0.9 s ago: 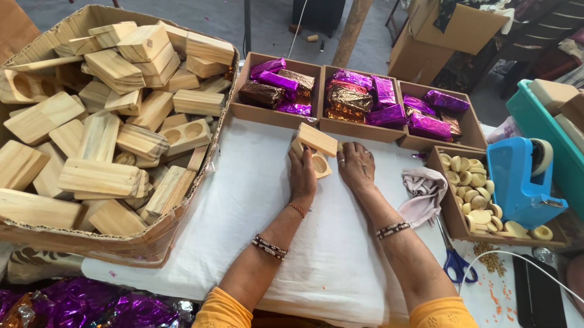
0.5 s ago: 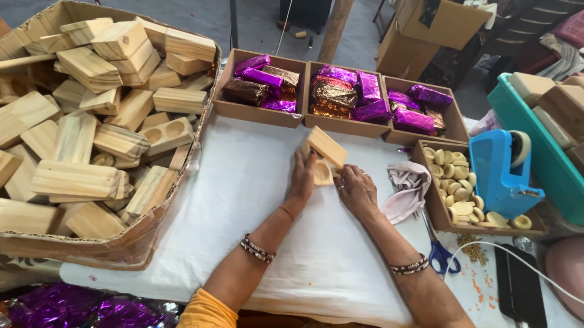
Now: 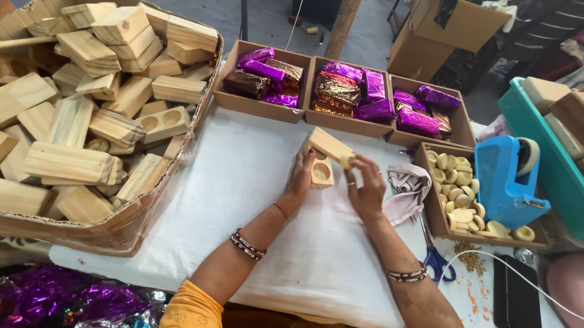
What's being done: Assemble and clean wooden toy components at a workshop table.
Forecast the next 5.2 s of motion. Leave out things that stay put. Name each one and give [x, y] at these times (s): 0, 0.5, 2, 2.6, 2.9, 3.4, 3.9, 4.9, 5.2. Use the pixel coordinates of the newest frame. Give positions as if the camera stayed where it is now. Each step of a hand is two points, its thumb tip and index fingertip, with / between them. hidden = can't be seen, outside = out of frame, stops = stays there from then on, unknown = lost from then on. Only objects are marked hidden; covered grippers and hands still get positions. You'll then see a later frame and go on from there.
wooden box with swivel lid: [326, 158] [327, 157] [329, 160] [333, 163] [332, 161] [347, 174] [347, 175] [340, 162] [332, 159]
small round wooden cup: [347, 161] [323, 173] [324, 175] [325, 178] [323, 178] [335, 194] [335, 194] hidden hidden
small round wooden cup: hidden hidden [459, 173] hidden hidden hidden hidden [336, 163] [335, 160]
left hand: [310, 151]/[308, 146] [314, 151]/[316, 148] [317, 153]/[317, 150] [319, 153]/[323, 152] [317, 153]/[323, 151] [335, 167]/[344, 173] [335, 167]/[343, 174] [321, 157]/[333, 158] [322, 157]/[328, 145]
right hand: [349, 168]/[355, 160] [326, 185]/[324, 176] [456, 184]/[456, 174] [374, 172]/[362, 161] [346, 188]/[335, 179] [349, 178]/[346, 168] [351, 178]/[350, 168] [329, 195]/[324, 183] [333, 184]/[330, 170]

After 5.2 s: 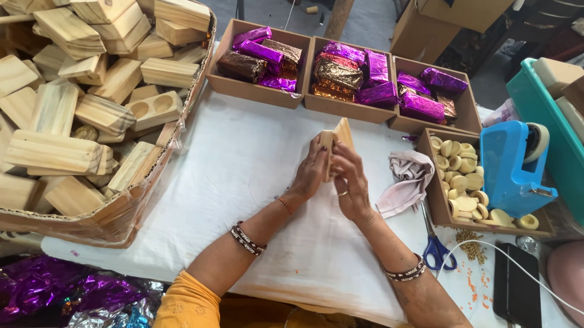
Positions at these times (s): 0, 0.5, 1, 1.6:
right hand: [334, 175]/[330, 160] [353, 169]/[345, 153] [326, 176]/[330, 164] [342, 167]/[340, 159]

